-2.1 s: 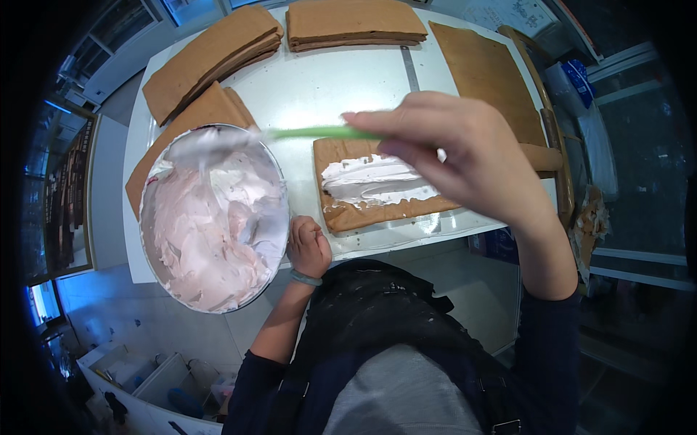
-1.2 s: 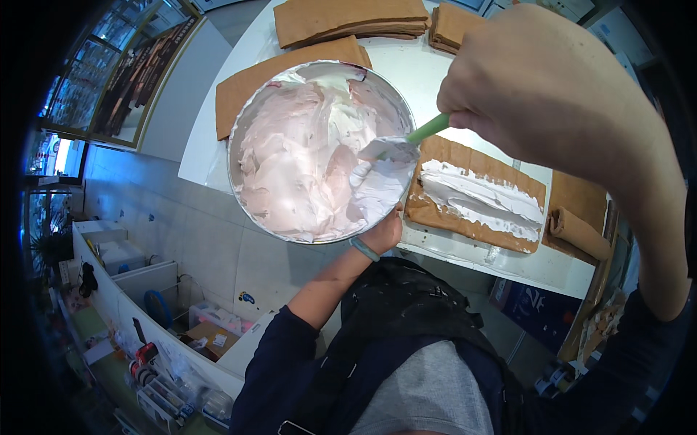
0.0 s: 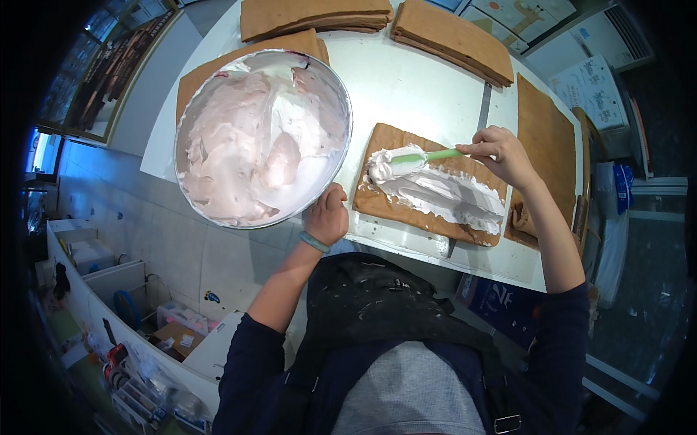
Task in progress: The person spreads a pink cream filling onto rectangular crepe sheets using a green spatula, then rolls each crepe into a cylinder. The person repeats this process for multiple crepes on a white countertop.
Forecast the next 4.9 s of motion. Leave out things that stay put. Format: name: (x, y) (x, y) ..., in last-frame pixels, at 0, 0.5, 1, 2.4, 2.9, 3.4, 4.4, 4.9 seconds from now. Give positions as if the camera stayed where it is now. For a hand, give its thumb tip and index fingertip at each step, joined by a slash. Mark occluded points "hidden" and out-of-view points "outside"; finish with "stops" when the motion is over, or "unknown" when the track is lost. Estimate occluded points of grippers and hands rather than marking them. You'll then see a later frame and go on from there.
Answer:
green spatula: (428, 157) (465, 153) (439, 176) (431, 175) (420, 207) (498, 235) (233, 109) (261, 132)
left hand: (337, 204)/(342, 197) (339, 206)/(343, 199) (339, 205)/(343, 197) (333, 204)/(338, 198) (328, 204)/(333, 198) (328, 204)/(333, 198) (332, 204)/(336, 197) (328, 197)/(331, 177)
right hand: (469, 157)/(454, 149) (502, 161)/(488, 147) (497, 187)/(471, 169) (479, 201)/(465, 182) (467, 236)/(456, 218) (524, 264)/(525, 248) (274, 110)/(281, 110) (234, 174)/(222, 144)

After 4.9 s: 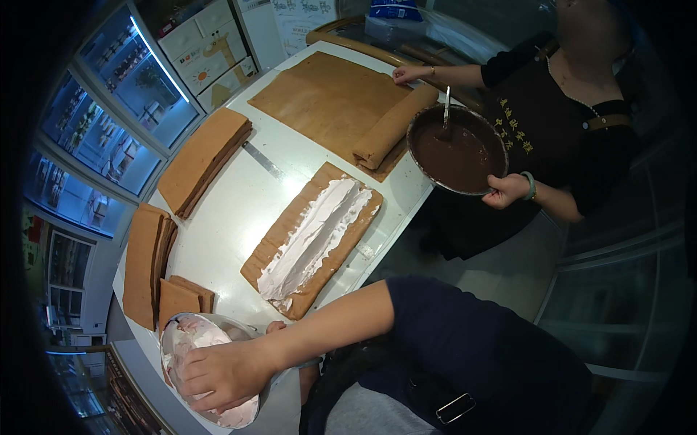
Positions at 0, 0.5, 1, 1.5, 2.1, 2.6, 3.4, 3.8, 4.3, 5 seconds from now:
green spatula: (205, 374) (224, 363) (224, 363) (245, 349) (170, 396) (121, 338) (111, 342) stops
metal bowl of pink cream: (209, 361) (209, 361) (209, 361) (228, 364) (170, 400) (121, 357) stops
left hand: (293, 326)/(278, 317) (295, 329)/(282, 324) (308, 313)/(298, 308) (271, 416)/(264, 409) (198, 414)/(188, 393) (132, 377)/(129, 362) (183, 416)/(180, 401) (265, 314)/(273, 302) (250, 299)/(270, 282) (244, 289)/(279, 267)
right hand: (222, 401)/(202, 399) (393, 212)/(393, 204) (381, 214)/(378, 202) (321, 257)/(308, 255) (196, 321)/(204, 327) (117, 310)/(123, 319) (263, 332)/(257, 330) (398, 188)/(393, 190) (391, 177)/(365, 181) (387, 171)/(355, 177)

